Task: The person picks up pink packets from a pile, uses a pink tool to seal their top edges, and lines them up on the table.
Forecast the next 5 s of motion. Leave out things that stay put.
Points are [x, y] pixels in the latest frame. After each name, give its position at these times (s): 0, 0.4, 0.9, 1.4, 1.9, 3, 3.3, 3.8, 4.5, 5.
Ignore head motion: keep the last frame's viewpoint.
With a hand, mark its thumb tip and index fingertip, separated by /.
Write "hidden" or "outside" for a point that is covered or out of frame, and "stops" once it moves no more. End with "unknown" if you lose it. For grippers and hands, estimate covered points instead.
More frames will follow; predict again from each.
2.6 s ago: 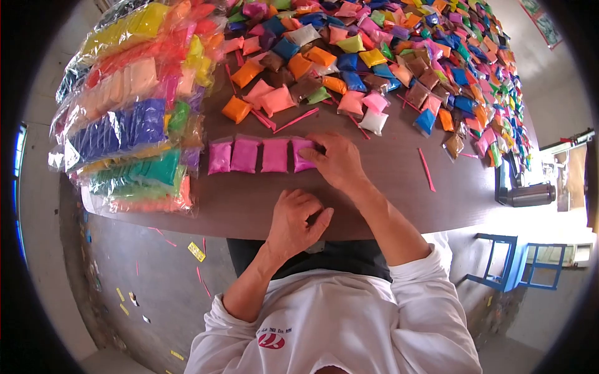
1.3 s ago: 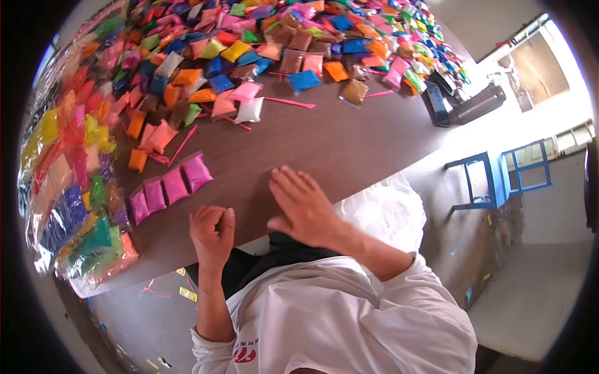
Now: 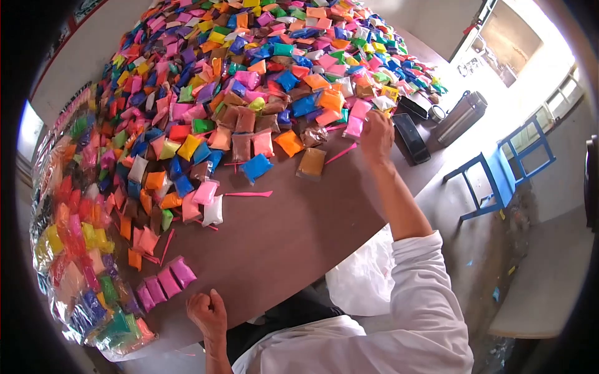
bright pink packet: hidden hidden hidden [351, 87] [259, 239] [217, 293] [211, 256] [200, 259] stops
brown packet: hidden [365, 90] [352, 99] [351, 125] stops
right hand: [369, 124]/[369, 114] [372, 91]/[372, 94] [360, 98]/[355, 93] [351, 96]/[351, 90] [246, 263]/[250, 243] [210, 299]/[211, 296] [203, 259]/[206, 249] [197, 263]/[195, 246] [203, 259]/[200, 256] [341, 117]/[339, 115]

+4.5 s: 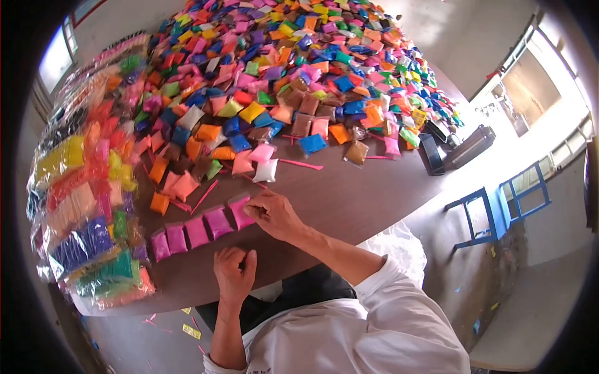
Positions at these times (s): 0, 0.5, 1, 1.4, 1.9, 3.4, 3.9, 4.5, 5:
bright pink packet: hidden hidden hidden [404, 97] [361, 164] [261, 244] stops
left hand: [252, 253]/[247, 262] [254, 249]/[250, 258] [251, 249]/[249, 258] [252, 248]/[249, 257] [257, 245]/[251, 257] [273, 263]/[262, 262] [267, 259]/[262, 258] [263, 255]/[260, 259] [260, 254]/[257, 262]
right hand: [251, 210]/[249, 206] [388, 122]/[385, 120] [402, 101]/[406, 97] [397, 95]/[405, 90] [368, 175]/[360, 156] [259, 248]/[265, 241] [271, 243]/[261, 242] [271, 237]/[270, 235] [275, 234]/[266, 232]

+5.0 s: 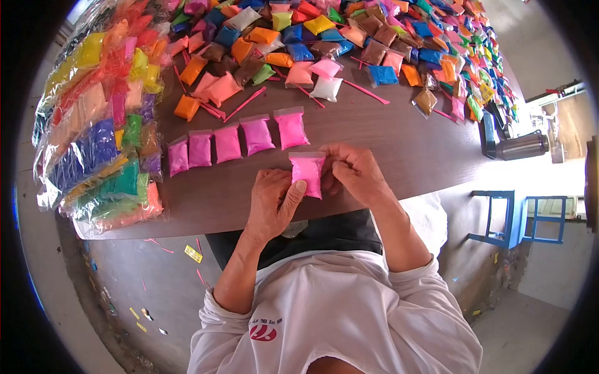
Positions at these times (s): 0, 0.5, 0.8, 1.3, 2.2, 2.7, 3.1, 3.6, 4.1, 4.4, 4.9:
bright pink packet: [307, 174] [307, 174] [336, 148] [318, 125] [318, 132] stops
right hand: [328, 162]/[317, 158] [319, 164]/[318, 168] [337, 151]/[339, 153] [320, 128]/[338, 130] [328, 123]/[331, 119] [321, 104]/[325, 89] [340, 95]/[335, 78] [343, 109]/[325, 96] [438, 199]/[439, 198] [453, 174]/[455, 159] [394, 127]/[406, 102]

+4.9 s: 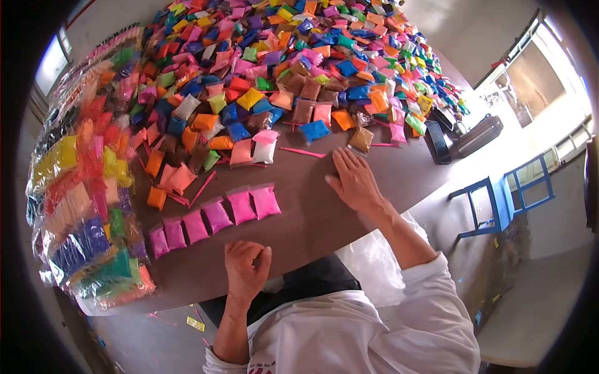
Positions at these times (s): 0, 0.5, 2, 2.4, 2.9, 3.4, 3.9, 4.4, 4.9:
pink packet: hidden hidden [322, 120] [289, 194] [343, 144] [383, 60] hidden hidden hidden
bright pink packet: hidden hidden hidden hidden hidden [315, 56] [315, 56] [316, 58] [296, 182]
right hand: [332, 177]/[338, 151] [440, 239]/[442, 235] [328, 120]/[323, 116] [295, 195]/[292, 188] [344, 139]/[347, 140] [398, 67]/[394, 69] [330, 50]/[330, 46] [319, 61]/[321, 55] [305, 184]/[301, 173]

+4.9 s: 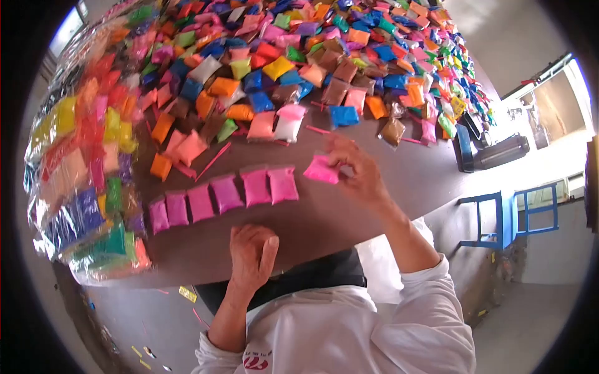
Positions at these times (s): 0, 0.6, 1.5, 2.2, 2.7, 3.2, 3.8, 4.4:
bright pink packet: [323, 169] [283, 236] [308, 195] [309, 177] [304, 172] [309, 178] stops
right hand: [331, 172]/[330, 160] [300, 238]/[289, 238] [305, 199]/[303, 196] [312, 181]/[318, 177] [286, 185]/[295, 180] [233, 193]/[239, 186] [212, 179]/[217, 173] [346, 24]/[353, 19]

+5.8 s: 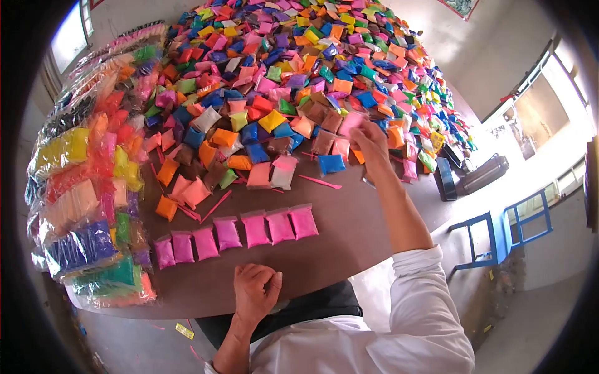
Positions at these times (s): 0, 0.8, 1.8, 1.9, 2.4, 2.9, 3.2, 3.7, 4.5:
light pink packet: [352, 123] [301, 118] stops
magenta packet: hidden [337, 91] [340, 216] [334, 217] stops
bright pink packet: [410, 169] [410, 169] [410, 169] [410, 169] [410, 169] [410, 169] [414, 166] [415, 188] [367, 210]
right hand: [354, 128]/[352, 127] [339, 86]/[338, 87] [343, 214]/[349, 224] [337, 215]/[345, 224] [335, 218]/[338, 214] [403, 174]/[409, 168] [412, 169]/[415, 163] [425, 184]/[420, 185] [368, 212]/[371, 202]

